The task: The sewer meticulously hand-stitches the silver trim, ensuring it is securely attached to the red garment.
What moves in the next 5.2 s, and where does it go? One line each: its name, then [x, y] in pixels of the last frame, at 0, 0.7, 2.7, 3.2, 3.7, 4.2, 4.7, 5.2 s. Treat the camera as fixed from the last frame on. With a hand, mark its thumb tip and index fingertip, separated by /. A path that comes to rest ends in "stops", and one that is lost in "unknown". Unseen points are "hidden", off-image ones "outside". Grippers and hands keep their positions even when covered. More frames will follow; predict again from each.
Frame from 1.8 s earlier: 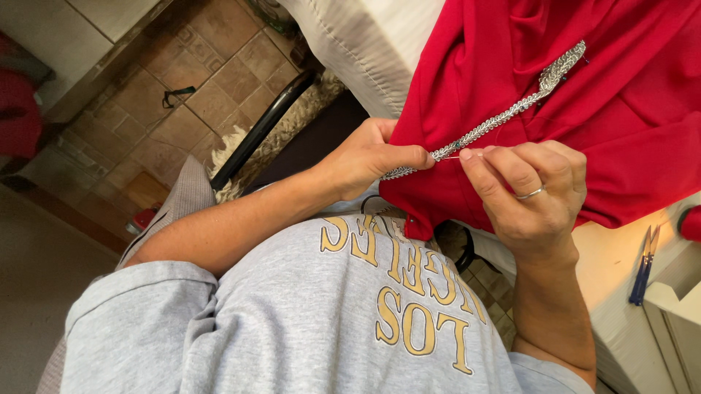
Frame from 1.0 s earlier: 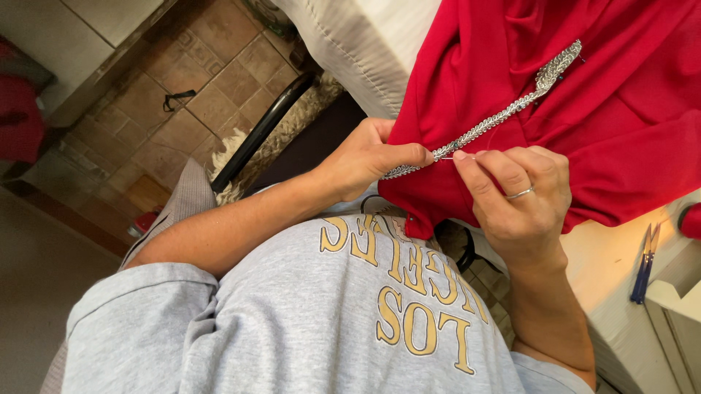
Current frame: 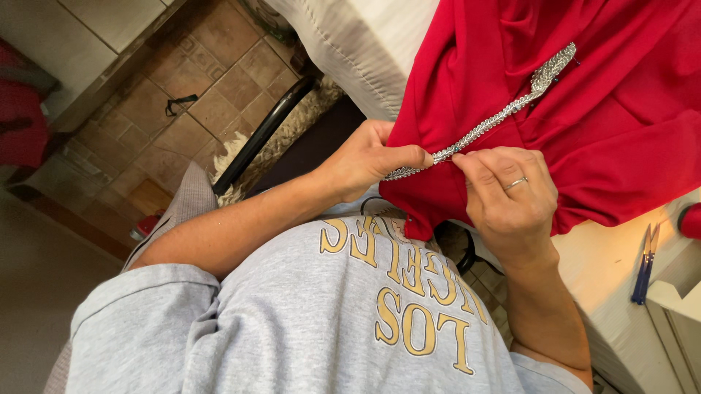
sewing needle with red thread: [447, 160] [449, 160] hidden hidden hidden [442, 168] [462, 154] [460, 156]
left hand: [432, 165]/[434, 156] [435, 166]/[437, 157] [439, 150]/[437, 148] [452, 146]/[445, 147] [450, 150]/[443, 146] [437, 153]/[436, 148] [435, 160]/[436, 148] [445, 162]/[440, 152]

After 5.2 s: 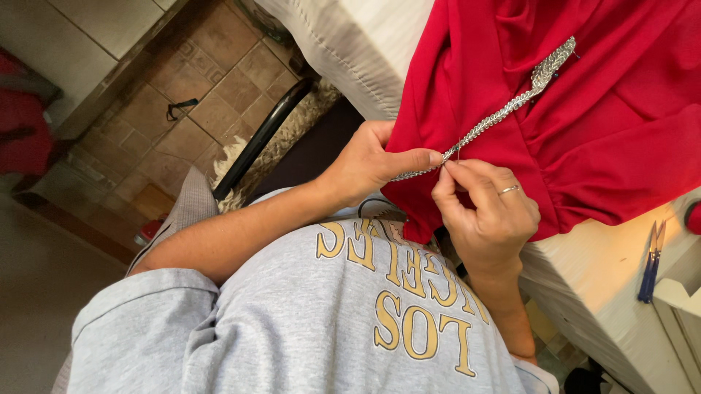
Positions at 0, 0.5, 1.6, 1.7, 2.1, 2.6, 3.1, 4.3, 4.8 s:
sewing needle with red thread: [458, 155] [469, 155] [445, 177] [450, 173] [447, 173] [448, 172] [452, 166] hidden [473, 160]
right hand: [451, 165]/[449, 168] [463, 168]/[462, 171] [451, 183]/[456, 179] [454, 183]/[457, 182] [449, 184]/[454, 183] [450, 183]/[454, 181] [453, 177]/[459, 175] [524, 177]/[516, 170] [440, 176]/[449, 179]

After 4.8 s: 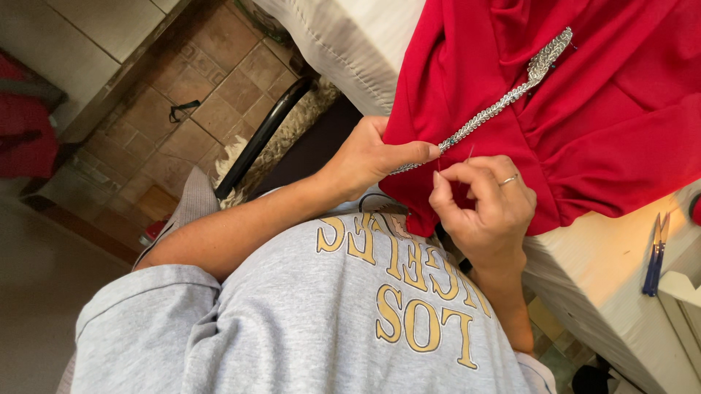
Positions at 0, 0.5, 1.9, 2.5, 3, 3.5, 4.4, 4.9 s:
sewing needle with red thread: [471, 153] [498, 136] [506, 135] [487, 142] [471, 161] [461, 164] [441, 196] [439, 182]
left hand: [435, 154]/[428, 149] [438, 152]/[430, 148] [439, 152]/[434, 143] [431, 153]/[425, 138] [415, 178]/[425, 169] [431, 165]/[437, 160] [424, 164]/[434, 162] [421, 161]/[432, 162]
right hand: [438, 169]/[447, 172] [470, 152]/[472, 155] [473, 155]/[478, 159] [448, 163]/[456, 155] [440, 172]/[445, 177] [434, 175]/[437, 177] [450, 188]/[473, 165] [463, 182]/[483, 151]

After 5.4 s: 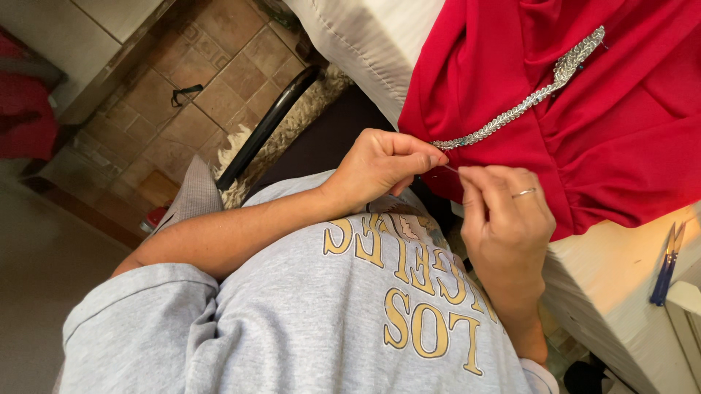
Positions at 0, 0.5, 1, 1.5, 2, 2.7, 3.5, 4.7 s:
left hand: [436, 158]/[445, 161] [437, 158]/[446, 160] [435, 157]/[446, 153] [435, 158]/[445, 154] [436, 159]/[446, 155] [437, 170]/[456, 150] [430, 186]/[432, 178] [428, 189]/[433, 177]
right hand: [466, 171]/[465, 168] [470, 164]/[467, 159] [468, 165]/[466, 163] [467, 163]/[465, 162] [460, 162]/[460, 162] [472, 167]/[472, 167] [478, 168]/[478, 172] [475, 168]/[472, 173]

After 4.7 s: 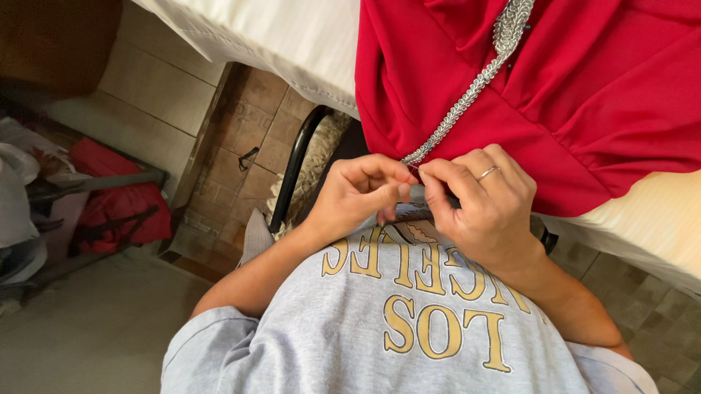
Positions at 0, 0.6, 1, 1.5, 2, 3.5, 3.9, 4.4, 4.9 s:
sewing needle with red thread: [414, 167] [427, 159] [403, 143] [406, 141] [419, 172] [417, 171] [416, 173] [422, 161] [418, 163]
left hand: [406, 192]/[408, 180] [395, 180]/[397, 177] [404, 175]/[407, 170] [397, 184]/[401, 179] [404, 179]/[405, 167] [404, 177]/[406, 168] [405, 178]/[407, 168] [413, 181]/[417, 172] [417, 171]/[418, 157]
right hand: [431, 164]/[432, 169] [444, 161]/[438, 166] [422, 161]/[415, 163] [419, 157]/[416, 160] [435, 178]/[431, 171] [451, 166]/[434, 167] [451, 166]/[434, 169] [433, 160]/[437, 160] [426, 161]/[433, 163]

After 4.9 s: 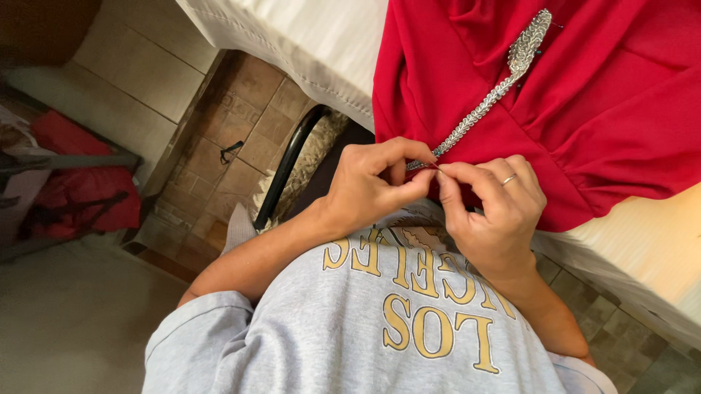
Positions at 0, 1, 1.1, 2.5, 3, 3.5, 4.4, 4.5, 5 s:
sewing needle with red thread: [433, 166] [429, 158] [430, 158] [435, 162] [439, 155] [434, 155] [429, 165] [442, 177] [445, 163]
left hand: [429, 174]/[433, 160] [416, 158]/[420, 154] [415, 159]/[418, 154] [430, 167]/[434, 159] [431, 161]/[433, 157] [422, 156]/[427, 150] [411, 183]/[425, 180] stops
right hand: [440, 166]/[446, 167] [445, 157]/[447, 162] [444, 157]/[447, 162] [443, 161]/[446, 162] [446, 156]/[452, 156] [444, 155]/[451, 156] [443, 166]/[448, 168] [460, 179]/[462, 181] [436, 184]/[428, 181]

